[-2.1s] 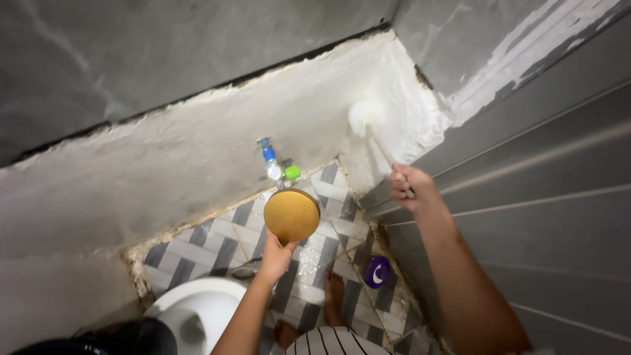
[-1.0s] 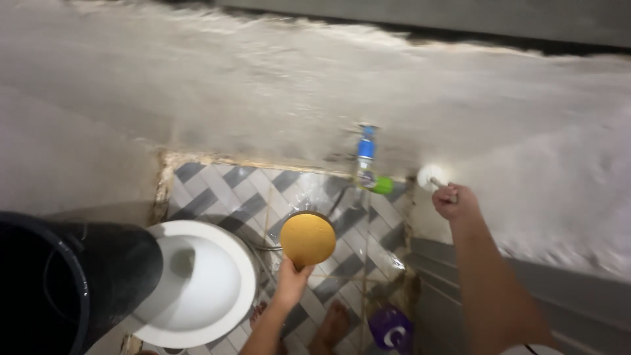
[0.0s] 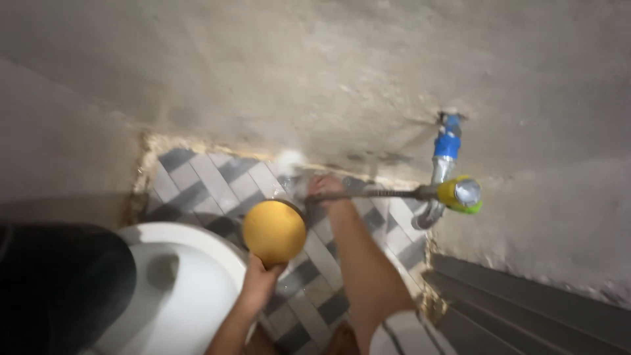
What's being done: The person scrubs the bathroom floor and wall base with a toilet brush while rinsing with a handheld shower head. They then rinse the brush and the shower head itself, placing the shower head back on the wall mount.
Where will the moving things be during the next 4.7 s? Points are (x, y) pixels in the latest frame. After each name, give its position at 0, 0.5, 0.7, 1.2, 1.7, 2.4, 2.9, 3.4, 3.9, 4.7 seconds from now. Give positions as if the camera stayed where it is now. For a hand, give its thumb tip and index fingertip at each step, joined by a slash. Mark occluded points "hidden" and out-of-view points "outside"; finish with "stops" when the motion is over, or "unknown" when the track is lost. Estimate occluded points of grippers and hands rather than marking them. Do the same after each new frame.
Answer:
gold handheld shower head: (274, 234) (287, 240) (295, 243) (264, 243) (237, 233) (189, 249) (188, 269) (196, 259) (208, 253) (286, 276)
white toilet brush: (298, 173) (349, 195) (403, 191) (352, 234) (346, 187) (284, 172) (227, 185) (274, 191) (249, 211) (378, 235)
left hand: (289, 265)/(282, 248) (295, 266)/(287, 249) (298, 268)/(289, 249) (277, 269)/(263, 253) (253, 257)/(241, 249) (215, 247)/(212, 252) (214, 263)/(213, 265) (222, 262)/(217, 265) (230, 262)/(231, 260) (298, 304)/(291, 290)
right hand: (318, 184)/(319, 187) (366, 186)/(368, 188) (379, 185)/(381, 188) (343, 237)/(343, 234) (346, 176)/(346, 175) (286, 154)/(280, 154) (236, 172)/(235, 172) (300, 205)/(308, 208) (270, 227)/(271, 220) (369, 277)/(372, 270)

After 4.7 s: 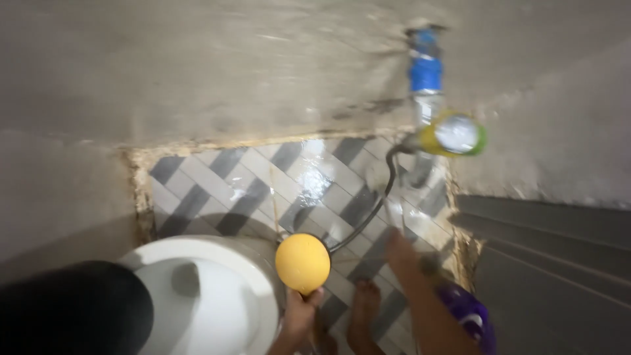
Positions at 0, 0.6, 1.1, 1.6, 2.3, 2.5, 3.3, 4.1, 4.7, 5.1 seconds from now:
gold handheld shower head: (303, 264) (431, 222) (446, 242) (452, 223) (453, 219) (453, 233) (478, 282) (510, 333) outside outside
white toilet brush: (386, 202) (465, 254) (446, 221) (465, 226) (451, 201) (457, 263) (411, 236) (427, 340) outside outside
left hand: (320, 288)/(311, 276) (410, 238)/(411, 211) (417, 234)/(428, 213) (428, 227)/(435, 204) (434, 224)/(442, 204) (436, 239)/(438, 215) (470, 312)/(446, 286) outside outside outside
right hand: (387, 245)/(388, 238) (478, 269)/(468, 260) (448, 250)/(447, 251) (450, 261)/(459, 251) (440, 257)/(456, 246) (430, 287)/(451, 286) (427, 292)/(424, 281) outside outside outside

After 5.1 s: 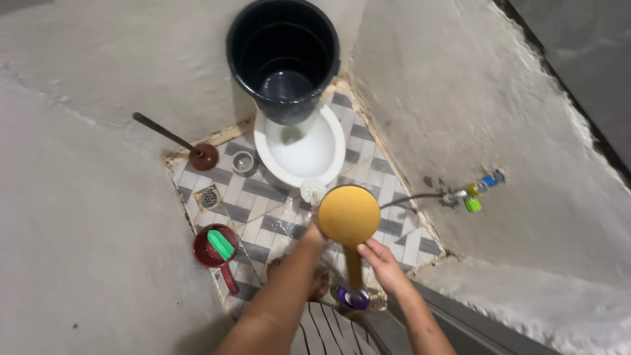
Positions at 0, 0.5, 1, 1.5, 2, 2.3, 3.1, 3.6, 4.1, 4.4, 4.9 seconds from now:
gold handheld shower head: (349, 218) (361, 200) (336, 189) (347, 171) (378, 162) (378, 176) (396, 154) (415, 121) (412, 140) (414, 154) (406, 155)
white toilet brush: (314, 194) (317, 184) (298, 182) (267, 171) (328, 122) (308, 157) (336, 146) (341, 158) (338, 169) (318, 109) (337, 165)
left hand: (329, 199)/(342, 199) (306, 209)/(307, 195) (292, 209)/(292, 205) (269, 194)/(268, 192) (317, 148)/(318, 154) (293, 187)/(297, 170) (319, 151)/(311, 156) (332, 144)/(330, 145) (337, 139)/(340, 136) (325, 124)/(327, 121) (336, 126)/(335, 129)
right hand: (363, 245)/(354, 237) (365, 223)/(362, 223) (341, 206)/(336, 213) (349, 183)/(350, 197) (376, 172)/(364, 181) (378, 185)/(365, 193) (407, 162)/(388, 172) (426, 128)/(412, 137) (417, 148)/(406, 155) (417, 162)/(405, 166) (414, 163)/(399, 167)

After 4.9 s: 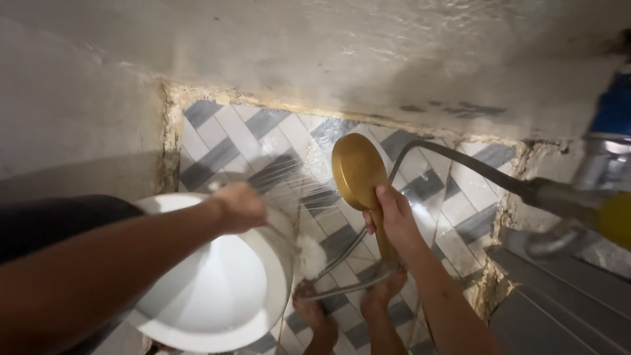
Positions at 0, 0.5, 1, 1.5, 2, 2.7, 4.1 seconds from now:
gold handheld shower head: (361, 176) (353, 212) (371, 203) (341, 210) (361, 219) (374, 210) (360, 192)
white toilet brush: (291, 242) (255, 215) (258, 232) (258, 240) (269, 236) (215, 200) (233, 195)
left hand: (240, 198)/(244, 198) (180, 264)/(198, 230) (178, 298)/(200, 253) (188, 289)/(200, 250) (214, 270)/(210, 259) (188, 230)/(183, 239) (230, 202)/(223, 196)
right hand: (382, 184)/(368, 201) (373, 228)/(361, 233) (388, 225)/(375, 237) (365, 229)/(351, 237) (391, 228)/(368, 249) (399, 223)/(373, 241) (385, 197)/(365, 216)

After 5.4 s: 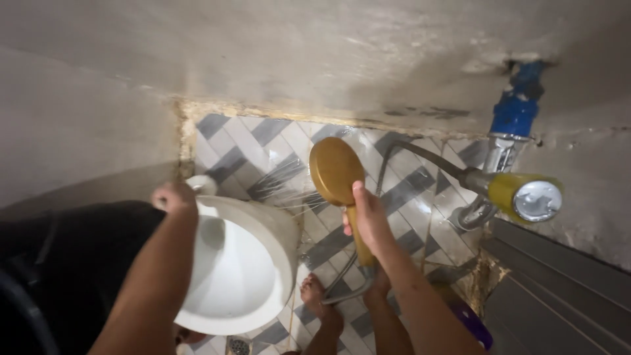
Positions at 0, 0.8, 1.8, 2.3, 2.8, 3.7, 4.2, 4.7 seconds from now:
gold handheld shower head: (338, 176) (335, 201) (324, 271) (315, 328) outside outside outside (213, 324)
white toilet brush: (194, 188) (272, 223) (226, 145) (239, 211) (267, 269) (193, 343) (294, 243) (268, 193)
left hand: (192, 202)/(181, 202) (241, 241)/(237, 236) (235, 149)/(251, 145) (270, 253)/(267, 228) (297, 334)/(303, 310) outside outside (215, 354)/(245, 335)
right hand: (357, 184)/(343, 202) (362, 211)/(347, 233) (361, 286)/(332, 287) (336, 346)/(329, 333) outside/(280, 350) outside (314, 269)/(311, 263) (295, 198)/(296, 188)

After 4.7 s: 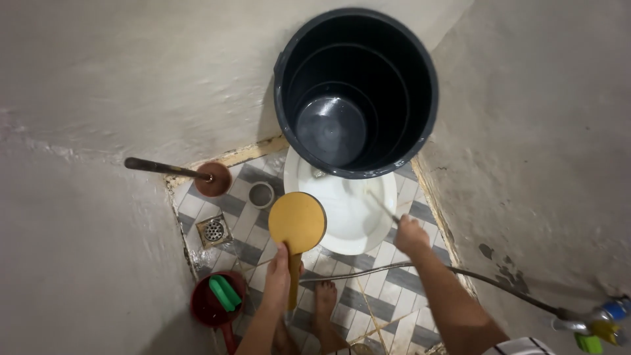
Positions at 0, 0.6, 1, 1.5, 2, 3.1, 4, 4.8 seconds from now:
gold handheld shower head: (297, 225) (281, 192) (285, 196) (287, 191) (292, 191) (288, 195) (290, 207) (308, 211)
white toilet brush: (382, 205) (331, 169) (330, 168) (333, 170) (331, 182) (344, 185) (355, 204) (363, 205)
left hand: (279, 243)/(299, 257) (272, 212)/(292, 220) (275, 215)/(294, 222) (279, 211)/(296, 218) (284, 211)/(300, 219) (283, 213)/(297, 220) (275, 223)/(297, 230) (293, 225)/(312, 233)
right hand: (397, 228)/(399, 224) (344, 186)/(345, 185) (340, 183)/(343, 182) (344, 193)/(346, 190) (334, 184)/(330, 186) (369, 205)/(365, 192) (385, 224)/(377, 207) (378, 222)/(378, 217)

